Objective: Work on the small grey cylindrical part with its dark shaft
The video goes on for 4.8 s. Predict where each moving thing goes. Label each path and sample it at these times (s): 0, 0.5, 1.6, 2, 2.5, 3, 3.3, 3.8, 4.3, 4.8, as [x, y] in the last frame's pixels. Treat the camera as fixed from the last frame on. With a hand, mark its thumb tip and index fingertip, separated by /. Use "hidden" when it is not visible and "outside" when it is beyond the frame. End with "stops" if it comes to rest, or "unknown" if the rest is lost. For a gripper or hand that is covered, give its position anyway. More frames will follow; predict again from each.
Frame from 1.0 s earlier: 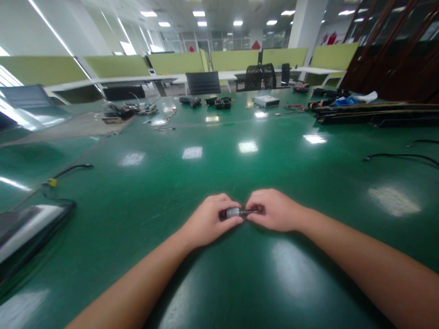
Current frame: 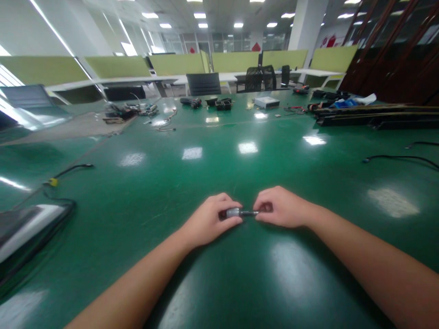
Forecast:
right hand: [258, 218]/[257, 216] [247, 216]/[245, 215] [253, 218]/[252, 215] [262, 215]/[260, 214] [257, 217]/[255, 215] [249, 218]/[245, 216] [248, 218]/[245, 216] [253, 218]/[250, 216] [261, 218]/[258, 217] [262, 218]/[259, 217]

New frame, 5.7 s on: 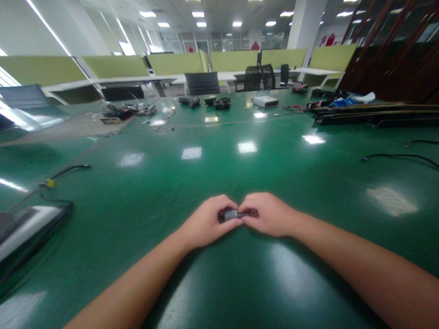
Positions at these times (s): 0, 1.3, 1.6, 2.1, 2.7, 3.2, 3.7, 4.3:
right hand: [243, 220]/[238, 219] [256, 218]/[253, 217] [259, 217]/[256, 215] [241, 220]/[239, 218] [242, 220]/[238, 218] [244, 220]/[240, 218] [246, 219]/[245, 217] [260, 217]/[257, 213]

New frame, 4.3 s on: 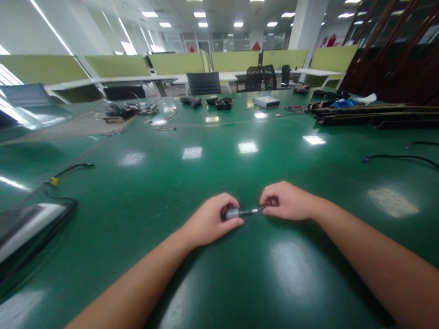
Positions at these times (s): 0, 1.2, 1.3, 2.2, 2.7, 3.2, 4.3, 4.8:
left hand: [242, 222]/[238, 213] [246, 220]/[243, 209] [246, 220]/[244, 209] [244, 220]/[242, 211] [241, 222]/[238, 212] [241, 222]/[239, 213] [245, 221]/[241, 209] [244, 212]/[244, 209]
right hand: [266, 212]/[263, 209] [250, 217]/[245, 214] [250, 216]/[245, 214] [254, 218]/[251, 215] [265, 214]/[262, 212] [263, 214]/[261, 212] [252, 216]/[243, 209] [250, 213]/[245, 212]

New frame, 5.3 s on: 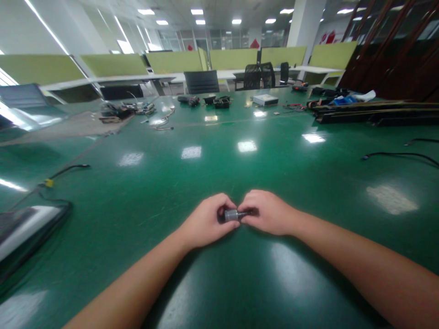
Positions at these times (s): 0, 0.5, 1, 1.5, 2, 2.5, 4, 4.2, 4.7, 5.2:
right hand: [243, 220]/[239, 217] [244, 219]/[240, 217] [247, 220]/[243, 217] [261, 217]/[259, 215] [248, 219]/[246, 216] [241, 218]/[239, 215] [251, 219]/[248, 217] [253, 219]/[251, 218] [263, 217]/[261, 216] [254, 216]/[253, 214]

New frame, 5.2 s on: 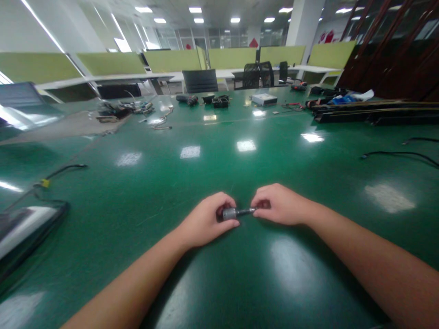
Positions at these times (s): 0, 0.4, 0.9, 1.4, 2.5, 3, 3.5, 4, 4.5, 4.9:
right hand: [255, 214]/[254, 212] [243, 217]/[242, 215] [243, 216]/[241, 215] [247, 218]/[244, 216] [265, 218]/[263, 218] [260, 217]/[257, 216] [257, 215]/[255, 212] [243, 217]/[241, 215] stops

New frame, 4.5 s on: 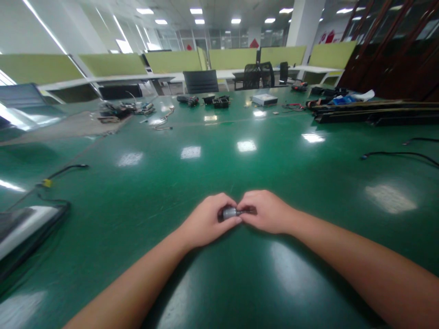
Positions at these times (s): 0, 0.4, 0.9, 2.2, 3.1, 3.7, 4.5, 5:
left hand: [240, 219]/[238, 212] [238, 221]/[237, 213] [237, 223]/[234, 213] [238, 224]/[237, 211] [238, 224]/[237, 215] [238, 225]/[236, 216] [234, 228]/[232, 218] [240, 226]/[237, 216]
right hand: [241, 217]/[237, 215] [241, 219]/[238, 216] [245, 218]/[244, 215] [240, 220]/[238, 217] [241, 220]/[239, 218] [245, 219]/[243, 217] [260, 215]/[257, 212] [245, 219]/[243, 217]

